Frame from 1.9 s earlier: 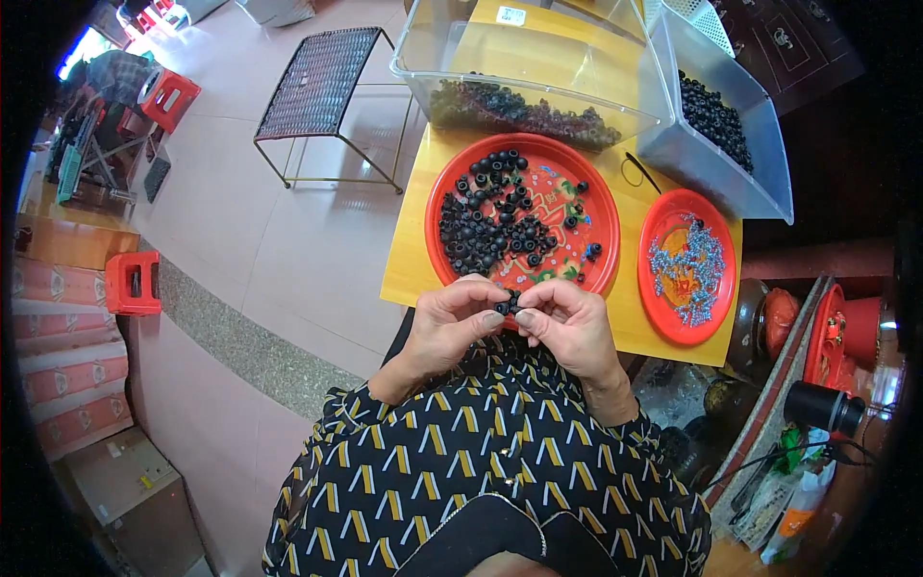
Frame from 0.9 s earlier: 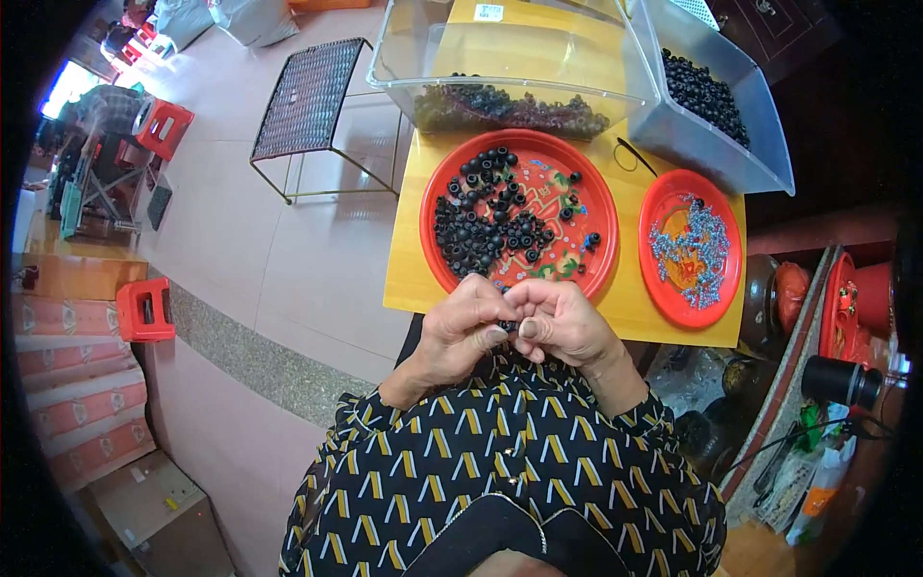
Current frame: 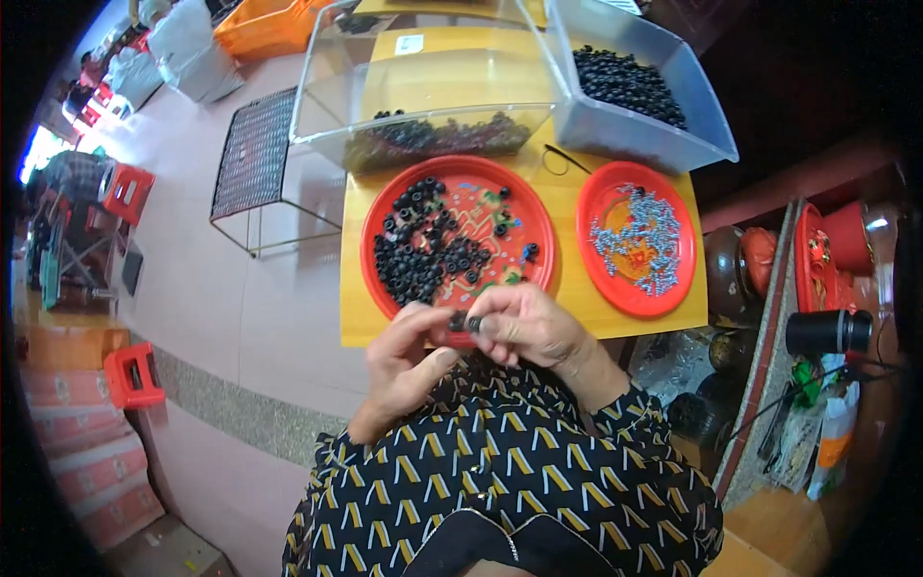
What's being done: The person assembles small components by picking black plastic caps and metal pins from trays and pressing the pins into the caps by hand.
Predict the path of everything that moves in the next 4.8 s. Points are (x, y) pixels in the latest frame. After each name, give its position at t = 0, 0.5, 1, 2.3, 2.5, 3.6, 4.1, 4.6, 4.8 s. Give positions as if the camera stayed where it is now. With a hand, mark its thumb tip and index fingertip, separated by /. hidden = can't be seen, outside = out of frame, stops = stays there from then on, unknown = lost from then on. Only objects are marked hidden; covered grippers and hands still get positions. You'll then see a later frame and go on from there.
left hand: (455, 352)/(451, 318) outside (625, 558)/(658, 539) (452, 342)/(457, 331) (451, 338)/(453, 329) (450, 337)/(450, 326) (448, 301)/(454, 285) (477, 289)/(474, 277) (473, 290)/(472, 279)
right hand: (484, 321)/(473, 323) (652, 175)/(640, 172) (609, 268)/(624, 268) (629, 262)/(628, 253) (621, 269)/(621, 264) (610, 255)/(609, 244) (632, 254)/(632, 244) (608, 253)/(609, 247) (609, 255)/(609, 248)

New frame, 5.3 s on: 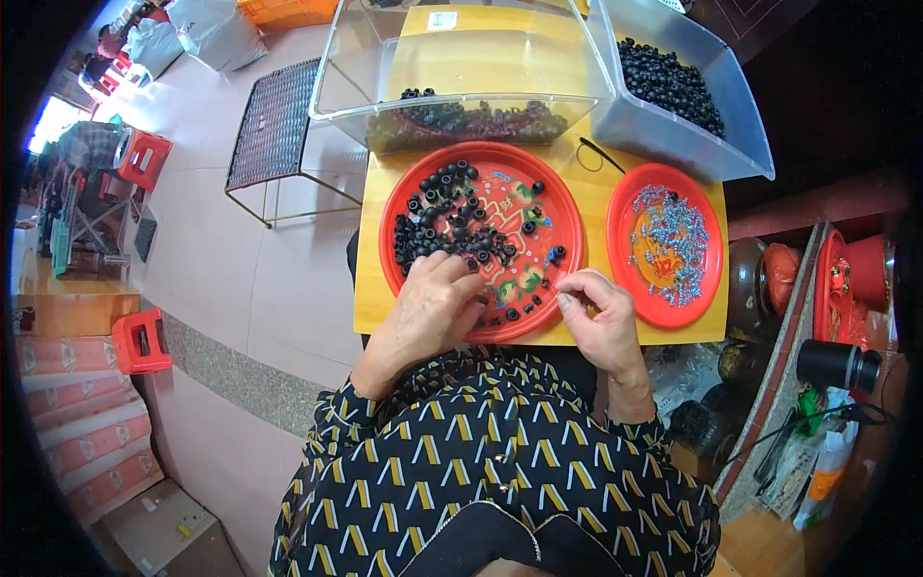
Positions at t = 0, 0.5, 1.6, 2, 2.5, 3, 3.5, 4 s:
small metal pin: (564, 294) (528, 307) (492, 311) hidden hidden hidden (483, 311) hidden
left hand: (476, 307)/(479, 289) (473, 304)/(478, 297) (470, 329)/(467, 309) (468, 335)/(474, 314) (465, 326)/(467, 307) (465, 331)/(470, 313) (461, 324)/(460, 310) (471, 343)/(471, 324)
right hand: (564, 297)/(562, 289) (534, 307)/(531, 300) (495, 307)/(488, 302) (485, 326)/(473, 323) (491, 319)/(484, 318) (481, 318)/(472, 320) (490, 309)/(480, 307) (482, 333)/(476, 338)

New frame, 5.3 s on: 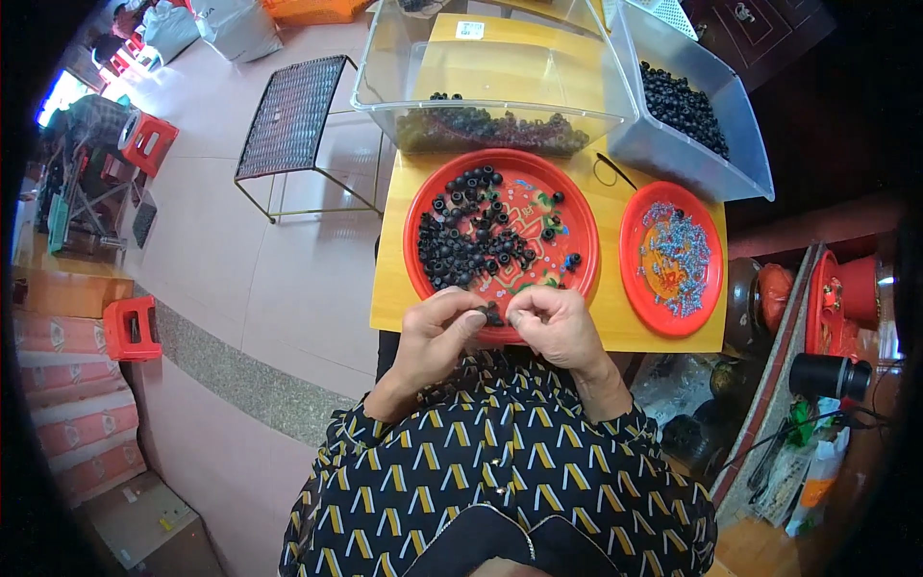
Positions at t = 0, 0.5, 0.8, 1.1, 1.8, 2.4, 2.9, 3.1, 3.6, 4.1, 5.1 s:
black plastic cap: (483, 312) (498, 324) (501, 318) (481, 297) (484, 317) (495, 342) (454, 314) (452, 315) (469, 311) (476, 314) (482, 330)
small metal pin: (509, 319) (508, 317) (507, 316) (527, 291) (489, 314) hidden hidden hidden hidden hidden hidden
small black plastic insert: hidden hidden hidden hidden hidden hidden hidden hidden (522, 294) (510, 306) (491, 329)
left hand: (482, 318)/(484, 309) (495, 331)/(497, 313) (502, 325)/(503, 309) (475, 296)/(482, 294) (477, 319)/(484, 307) (489, 343)/(497, 332) (444, 317)/(453, 305) (439, 314)/(451, 303) (459, 309)/(468, 299) (470, 320)/(474, 302) (481, 333)/(486, 317)
right hand: (511, 315)/(506, 318) (506, 322)/(501, 327) (511, 319)/(508, 321) (531, 295)/(534, 295) (499, 321)/(496, 310) (494, 349)/(495, 329) (540, 282)/(535, 268) (529, 281)/(523, 266) (521, 298)/(509, 283) (517, 303)/(514, 296) (497, 332)/(495, 320)

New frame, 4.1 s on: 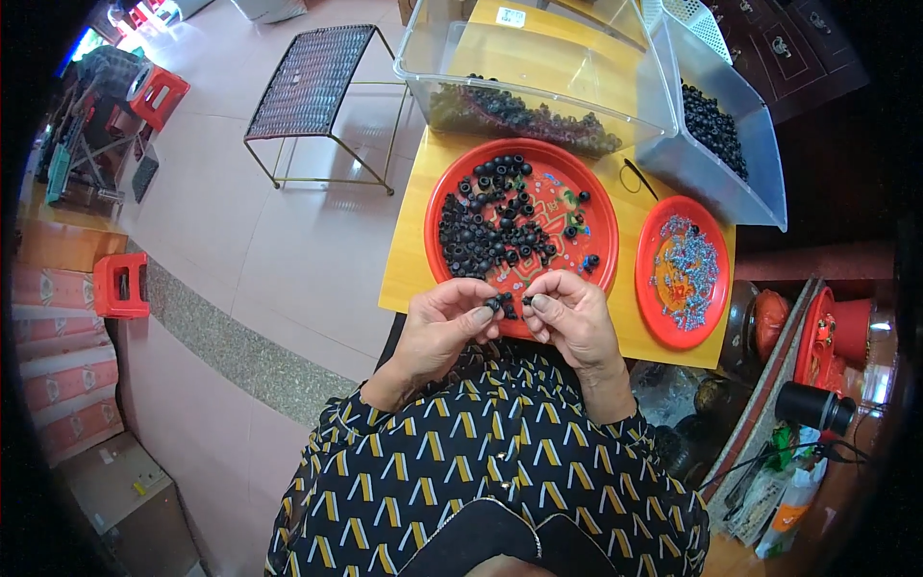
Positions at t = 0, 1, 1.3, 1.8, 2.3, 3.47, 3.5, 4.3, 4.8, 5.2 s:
black plastic cap: (493, 304) (498, 322) (504, 338) (506, 335) hidden hidden hidden hidden hidden hidden
small black plastic insert: (528, 300) (508, 322) (513, 340) (512, 337) hidden hidden hidden hidden hidden hidden
left hand: (486, 310)/(492, 292) (497, 325)/(504, 309) (504, 344)/(511, 330) (508, 342)/(515, 322) (486, 301)/(488, 283) (503, 306)/(509, 285) (502, 307)/(510, 285) (501, 319)/(508, 303) (508, 313)/(506, 302) (499, 297)/(494, 300)
right hand: (536, 298)/(533, 291) (514, 326)/(512, 312) (518, 340)/(504, 333) (517, 336)/(511, 333) (678, 190)/(661, 183) (529, 293)/(507, 297) (530, 295)/(508, 295) (516, 308)/(510, 328) (516, 302)/(514, 333) (514, 300)/(512, 327)

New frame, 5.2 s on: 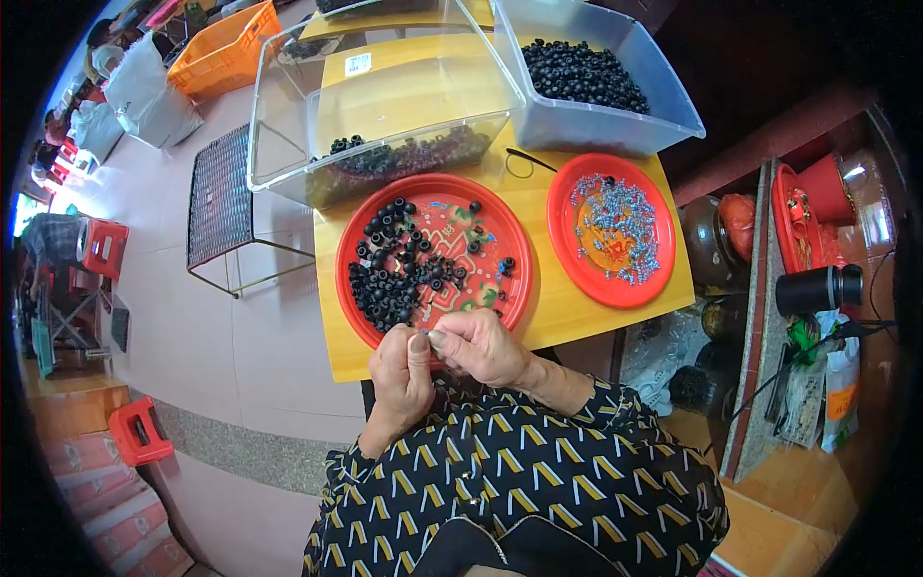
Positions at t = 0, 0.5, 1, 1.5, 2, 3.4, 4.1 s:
black plastic cap: (433, 341) (436, 340) (419, 337) (404, 334) (411, 340) (441, 364) (389, 347)
left hand: (424, 337)/(423, 341) (436, 338)/(432, 342) (432, 338)/(429, 342) (393, 326)/(406, 335) (401, 339)/(408, 325) (440, 370)/(442, 353) (383, 354)/(383, 337)
right hand: (434, 337)/(446, 360) (444, 341)/(443, 333) (449, 341)/(445, 338) (472, 302)/(475, 297) (595, 250)/(588, 243) (454, 368)/(452, 354) (460, 306)/(454, 297)

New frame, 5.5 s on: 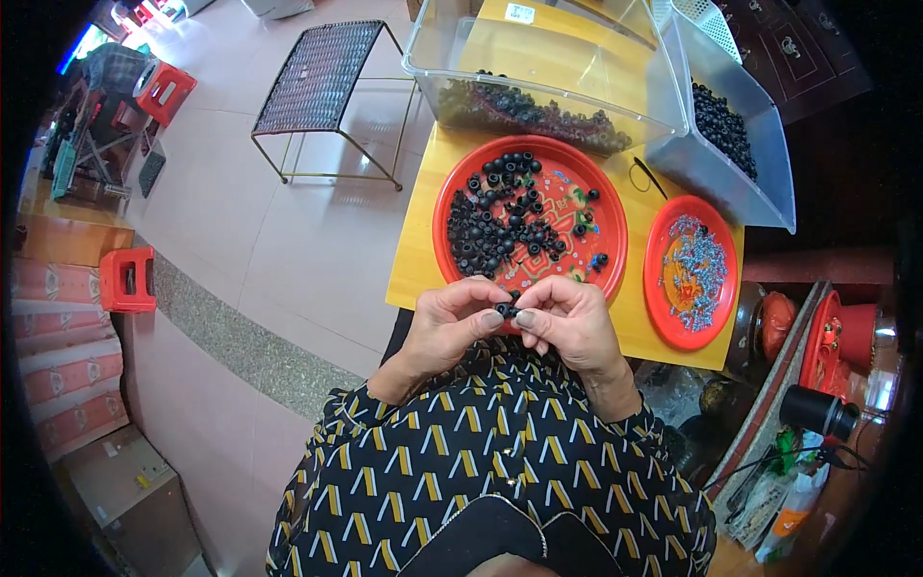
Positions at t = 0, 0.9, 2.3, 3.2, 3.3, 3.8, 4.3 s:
black plastic cap: (502, 310) (516, 335) hidden hidden hidden hidden hidden
small black plastic insert: (513, 312) (522, 336) hidden hidden hidden hidden hidden
small metal pin: hidden hidden (600, 265) hidden hidden hidden (531, 281)
left hand: (500, 316)/(507, 299) (523, 344)/(524, 329) (532, 258)/(534, 251) (514, 306)/(527, 290) (510, 306)/(519, 290) (519, 307)/(528, 288) (497, 284)/(498, 275)
right hand: (520, 313)/(519, 307) (528, 329)/(518, 333) (606, 271)/(600, 266) (527, 301)/(521, 321) (524, 300)/(518, 324) (522, 296)/(514, 314) (533, 287)/(534, 301)

